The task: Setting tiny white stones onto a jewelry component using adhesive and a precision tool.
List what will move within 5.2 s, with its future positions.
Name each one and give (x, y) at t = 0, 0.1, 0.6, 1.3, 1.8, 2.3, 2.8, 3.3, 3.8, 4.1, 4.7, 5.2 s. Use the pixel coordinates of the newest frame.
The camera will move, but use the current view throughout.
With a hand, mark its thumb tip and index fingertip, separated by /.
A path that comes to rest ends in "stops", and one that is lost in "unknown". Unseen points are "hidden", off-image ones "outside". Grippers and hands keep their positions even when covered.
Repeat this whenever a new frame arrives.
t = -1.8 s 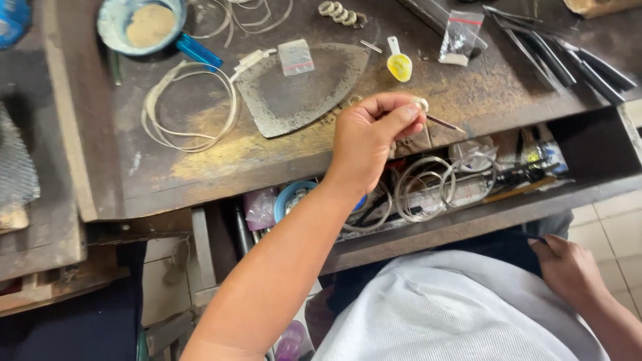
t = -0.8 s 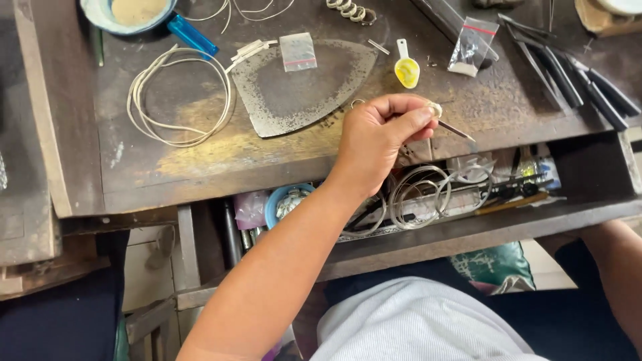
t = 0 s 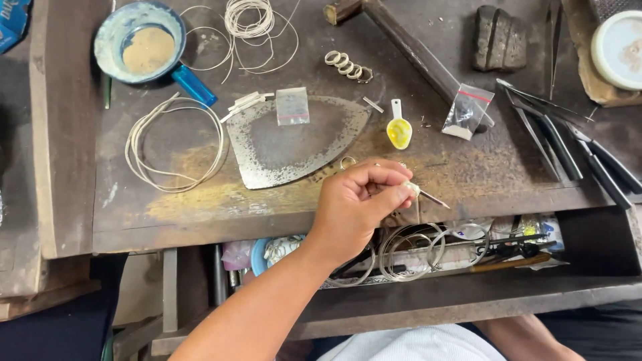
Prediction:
small silver ring: (412, 189) (414, 190) (418, 198) (414, 164) (414, 165) (413, 164) (409, 161) (408, 164) (400, 162) (403, 179) (406, 183) (406, 183)
thin brown brush with silver end: (420, 193) (424, 193) (436, 201) (478, 107) (464, 114) (461, 116) (463, 115) (466, 117) (474, 143) (476, 145) (459, 158) (460, 158)
left hand: (408, 192)/(408, 190) (409, 193)/(409, 191) (417, 200)/(415, 197) (408, 168)/(410, 164) (410, 169)/(408, 165) (408, 168)/(408, 165) (405, 167)/(404, 162) (404, 172)/(405, 166) (399, 171)/(400, 165) (393, 176)/(404, 168) (399, 179)/(406, 170) (400, 178)/(406, 171)
right hand: (457, 344)/(455, 334) outside/(509, 356) (439, 218)/(427, 185) (461, 112)/(463, 110) (458, 111)/(455, 111) (455, 113)/(453, 115) (457, 113)/(456, 114) (459, 113)/(456, 116) (474, 142)/(472, 142) (478, 143)/(475, 145) (459, 159)/(454, 157) (460, 159)/(454, 153)

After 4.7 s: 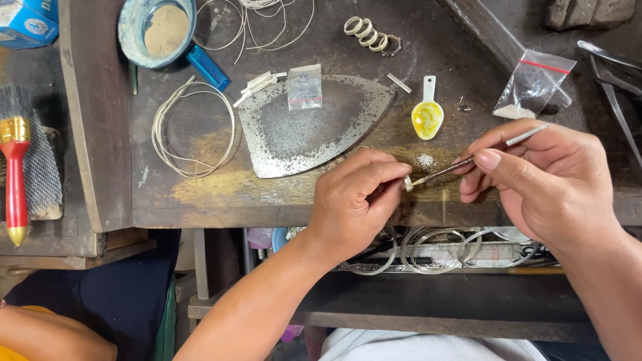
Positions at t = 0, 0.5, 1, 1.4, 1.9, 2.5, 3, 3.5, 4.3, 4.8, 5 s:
thin brown brush with silver end: (480, 155) (481, 155) (483, 154) (498, 108) (490, 108) (485, 156) (480, 156) (507, 134) (494, 137) (489, 138) (487, 138)
right hand: (479, 157)/(474, 153) (480, 157)/(475, 148) (482, 154)/(478, 148) (495, 104)/(490, 103) (487, 105)/(481, 102) (488, 149)/(480, 153) (481, 151)/(472, 149) (503, 123)/(500, 132) (491, 129)/(489, 133) (486, 133)/(484, 134) (484, 132)/(482, 133)

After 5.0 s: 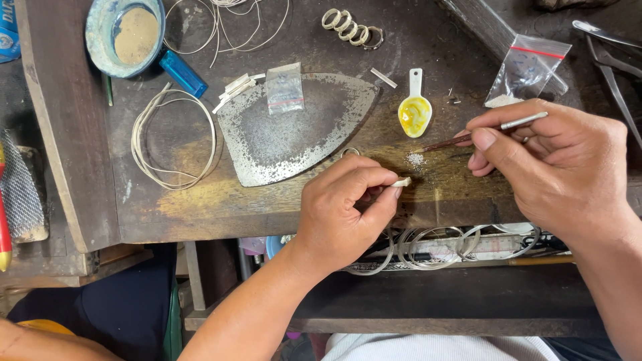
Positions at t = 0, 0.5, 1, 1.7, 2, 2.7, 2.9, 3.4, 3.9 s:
small silver ring: (401, 183) (402, 183) (402, 182) (397, 193) (398, 193) (397, 195) (398, 196) (398, 195) (397, 182)
thin brown brush with silver end: (478, 134) (477, 134) (472, 137) (473, 155) (468, 155) (471, 159) (473, 159) (475, 157) (484, 150)
right hand: (475, 128)/(473, 129) (475, 127)/(470, 129) (469, 132)/(466, 133) (483, 142)/(476, 155) (475, 144)/(469, 153) (477, 163)/(462, 149) (479, 162)/(462, 149) (487, 158)/(471, 142) (494, 146)/(482, 143)

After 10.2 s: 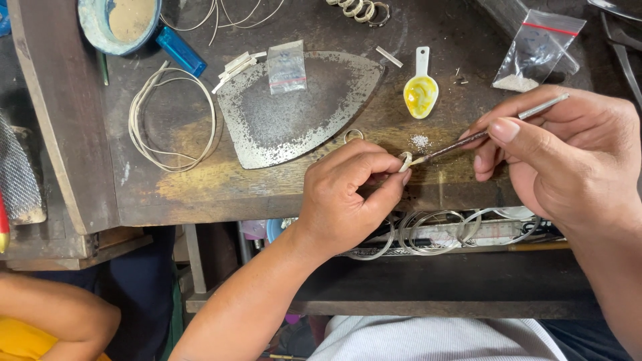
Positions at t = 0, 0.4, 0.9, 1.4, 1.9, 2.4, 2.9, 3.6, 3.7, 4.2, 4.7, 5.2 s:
thin brown brush with silver end: (488, 130) (488, 133) (494, 130) (491, 132) (491, 132) (490, 132) (491, 131) (491, 132) (492, 132) (492, 133) (495, 133) (504, 127)
right hand: (492, 122)/(486, 124) (490, 123)/(484, 125) (502, 122)/(489, 123) (496, 123)/(487, 121) (494, 122)/(487, 125) (496, 124)/(485, 124) (498, 124)/(487, 125) (495, 123)/(485, 126) (498, 123)/(487, 126) (495, 125)/(488, 128) (502, 127)/(489, 127) (514, 118)/(507, 123)

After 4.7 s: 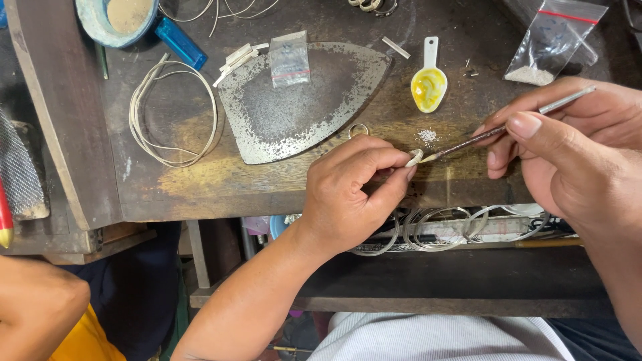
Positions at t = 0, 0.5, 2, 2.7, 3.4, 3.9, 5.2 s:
small silver ring: (414, 157) (417, 156) (418, 203) (411, 140) (404, 127) (407, 131) (406, 135)
thin brown brush with silver end: (507, 126) (517, 119) (538, 135) (515, 104) (519, 106) (500, 110) (508, 111)
left hand: (409, 162)/(405, 166) (413, 163)/(408, 167) (426, 210)/(424, 220) (408, 145)/(408, 145) (398, 136)/(399, 138) stops
right hand: (514, 119)/(500, 120) (528, 110)/(519, 115) (552, 121)/(546, 136) (524, 89)/(514, 105) (527, 99)/(513, 110) (509, 105)/(497, 104) (518, 104)/(508, 108)

